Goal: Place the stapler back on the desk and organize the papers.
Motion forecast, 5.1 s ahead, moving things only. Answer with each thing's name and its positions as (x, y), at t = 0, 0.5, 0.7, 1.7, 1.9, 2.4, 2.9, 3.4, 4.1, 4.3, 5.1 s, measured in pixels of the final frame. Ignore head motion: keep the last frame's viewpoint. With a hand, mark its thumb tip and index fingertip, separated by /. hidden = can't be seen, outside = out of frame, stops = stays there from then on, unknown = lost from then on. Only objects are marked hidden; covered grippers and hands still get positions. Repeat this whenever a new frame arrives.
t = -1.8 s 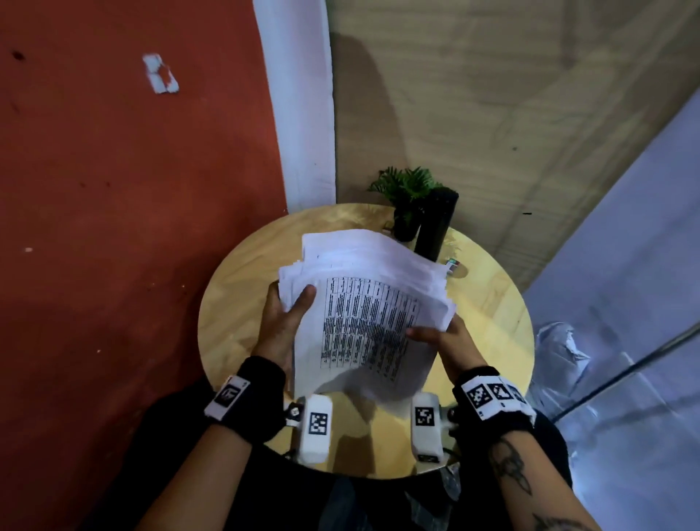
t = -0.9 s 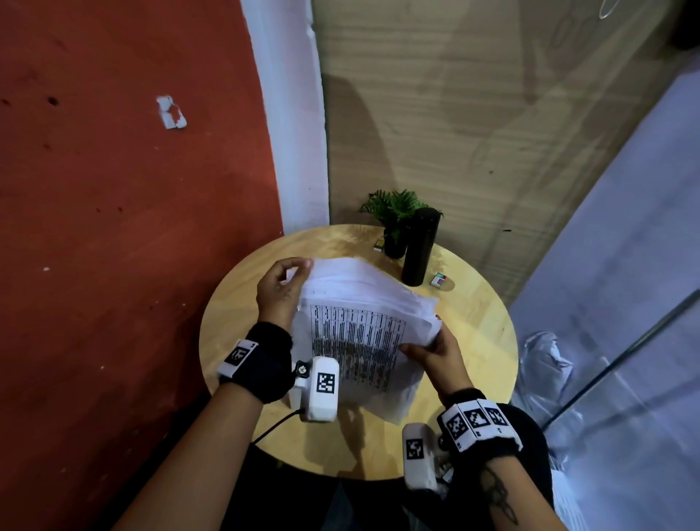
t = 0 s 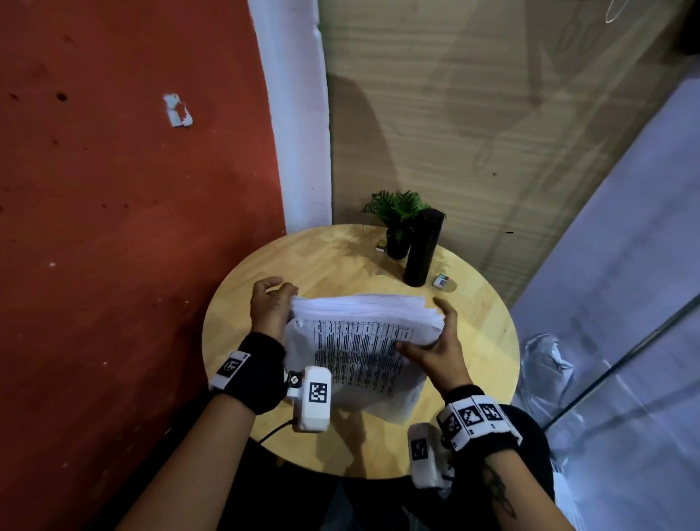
stack of printed white papers: (361, 350) (356, 349) (355, 352) (356, 353) (357, 355) (356, 347) (353, 344) (354, 344) (357, 349) (354, 349) (355, 334)
left hand: (294, 280)/(285, 277) (269, 297)/(284, 288) (288, 297)/(294, 300) (313, 288)/(294, 291) (271, 286)/(295, 288) (311, 337)/(294, 317) (307, 290)/(297, 302) (307, 279)/(292, 287) (276, 294)/(297, 302) (282, 314)/(286, 306) (306, 306)/(302, 300)
right hand: (396, 345)/(427, 300) (390, 328)/(441, 292) (390, 341)/(424, 312) (405, 339)/(412, 298) (396, 342)/(439, 312) (405, 350)/(409, 338) (401, 343)/(433, 297) (403, 340)/(400, 297) (397, 346)/(447, 317) (395, 361)/(418, 335) (408, 344)/(409, 344)

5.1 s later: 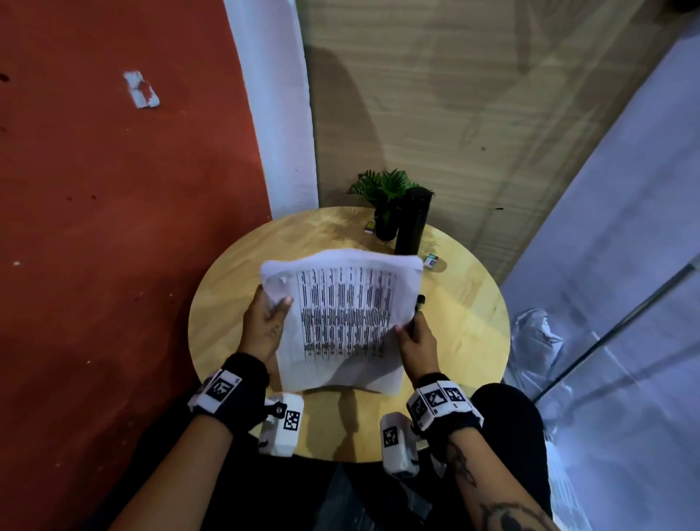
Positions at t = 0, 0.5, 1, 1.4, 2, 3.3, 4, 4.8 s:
stack of printed white papers: (342, 321) (323, 396) (328, 392) (328, 392) (334, 330) (339, 337) (335, 337) (340, 331)
metal stapler: hidden (388, 302) (384, 303) (385, 294) (406, 301) (369, 297) (348, 291) (311, 275)
left hand: (291, 295)/(286, 288) (281, 353)/(272, 355) (279, 351)/(260, 347) (279, 351)/(260, 351) (291, 302)/(284, 302) (288, 291)/(281, 302) (295, 311)/(287, 309) (288, 307)/(290, 312)
right hand: (397, 328)/(399, 328) (366, 388)/(379, 386) (390, 287)/(405, 285) (387, 292)/(388, 291) (382, 307)/(384, 293) (361, 302)/(363, 269) (348, 295)/(344, 286) (306, 267)/(316, 275)

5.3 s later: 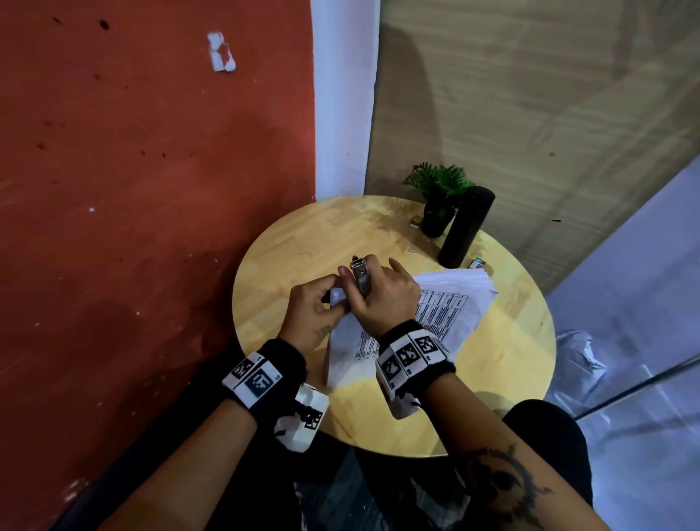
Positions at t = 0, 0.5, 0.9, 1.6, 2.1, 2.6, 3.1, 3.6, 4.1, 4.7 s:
stack of printed white papers: (399, 317) (396, 317) (401, 322) (399, 328) (392, 325) (393, 353) (380, 355) stops
metal stapler: (361, 277) (360, 270) (364, 273) (478, 319) (459, 315) (466, 323) (442, 336) (456, 334) (390, 317) (391, 331)
left hand: (358, 297)/(361, 288) (361, 297)/(370, 282) (360, 308)/(368, 279) (371, 307)/(365, 306) (369, 295)/(370, 288) (376, 278)/(363, 281) (362, 289)/(352, 289) (367, 370)/(368, 331) (358, 371)/(367, 335) (370, 401)/(373, 366)
right hand: (344, 266)/(361, 275) (344, 258)/(362, 274) (345, 260)/(364, 274) (450, 331)/(461, 309) (439, 321)/(439, 305) (446, 323)/(457, 330) (428, 336)/(436, 343) (439, 327)/(442, 339) (383, 323)/(394, 318) (403, 403)/(401, 397)

